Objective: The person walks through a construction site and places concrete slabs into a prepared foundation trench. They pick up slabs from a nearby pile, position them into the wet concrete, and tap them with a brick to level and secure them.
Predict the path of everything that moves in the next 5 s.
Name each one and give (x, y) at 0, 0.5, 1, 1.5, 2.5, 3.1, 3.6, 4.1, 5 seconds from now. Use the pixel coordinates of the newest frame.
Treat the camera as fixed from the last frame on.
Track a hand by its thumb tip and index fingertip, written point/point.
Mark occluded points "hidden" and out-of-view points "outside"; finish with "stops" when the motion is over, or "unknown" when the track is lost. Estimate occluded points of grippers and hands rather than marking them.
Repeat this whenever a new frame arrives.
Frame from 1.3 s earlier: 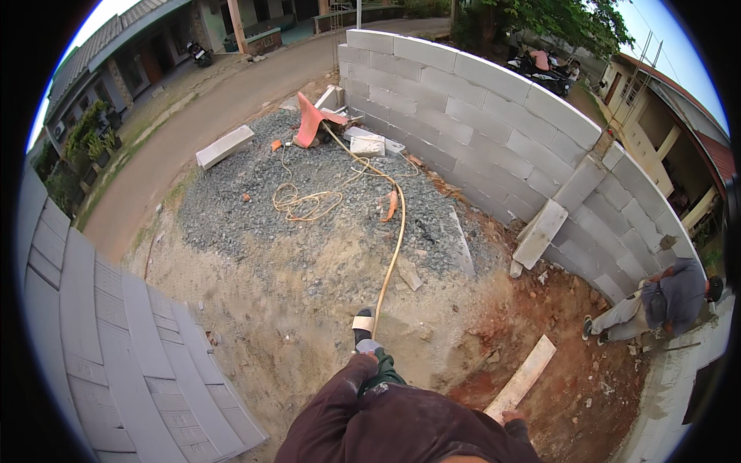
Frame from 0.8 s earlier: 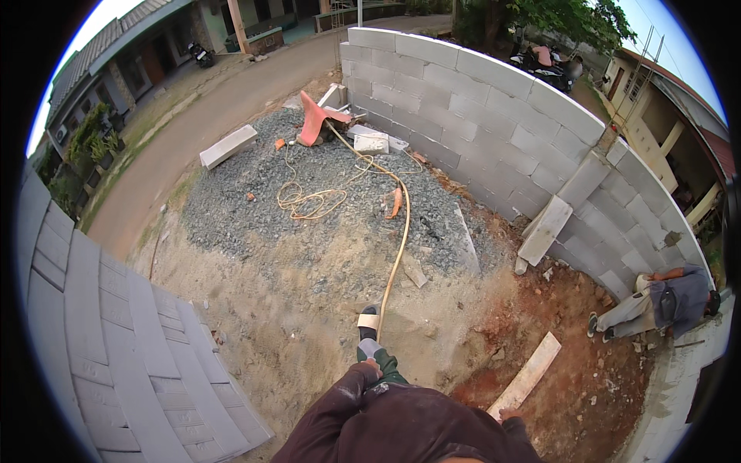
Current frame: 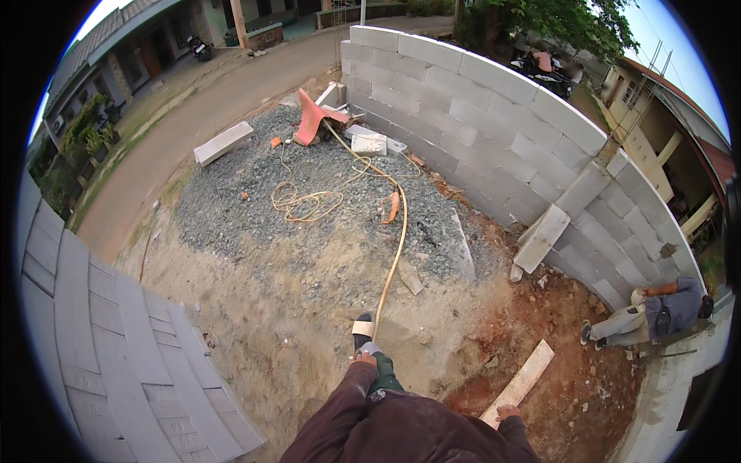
left hand: (375, 367)/(372, 361) (371, 373)/(368, 367) (357, 369)/(352, 371) (342, 395)/(336, 394) (308, 239)/(303, 245) (318, 267)/(309, 276) (322, 267)/(314, 278) (333, 184)/(328, 192) (335, 136)/(329, 144)
right hand: (500, 411)/(501, 411) (497, 411)/(497, 412) (496, 420)/(498, 421) (481, 428)/(481, 429) (462, 335)/(466, 336) (491, 276)/(495, 280) (475, 260)/(478, 264) (496, 199)/(499, 203) (439, 146)/(442, 150)

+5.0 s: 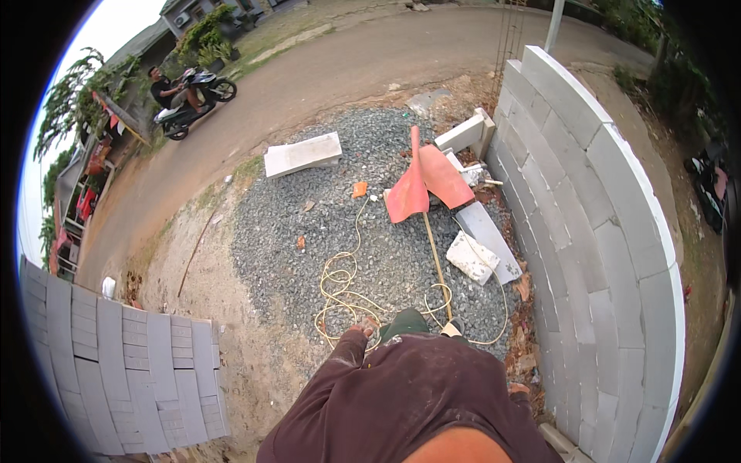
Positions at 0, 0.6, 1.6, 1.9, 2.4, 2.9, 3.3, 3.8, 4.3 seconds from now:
left hand: (364, 331)/(356, 330) (380, 302)/(373, 303) (418, 284)/(409, 287) (440, 260)/(432, 263) (439, 233)/(432, 236) (411, 260)/(404, 265) (374, 317)/(365, 321) (356, 281)/(351, 285) (298, 241)/(297, 249)
right hand: (507, 381)/(508, 383) (522, 341)/(526, 343) (531, 380)/(529, 381) (524, 376)/(520, 379) (557, 324)/(556, 325) (548, 327)/(548, 329) (541, 334)/(543, 339) (514, 305)/(515, 309) (447, 217)/(453, 222)

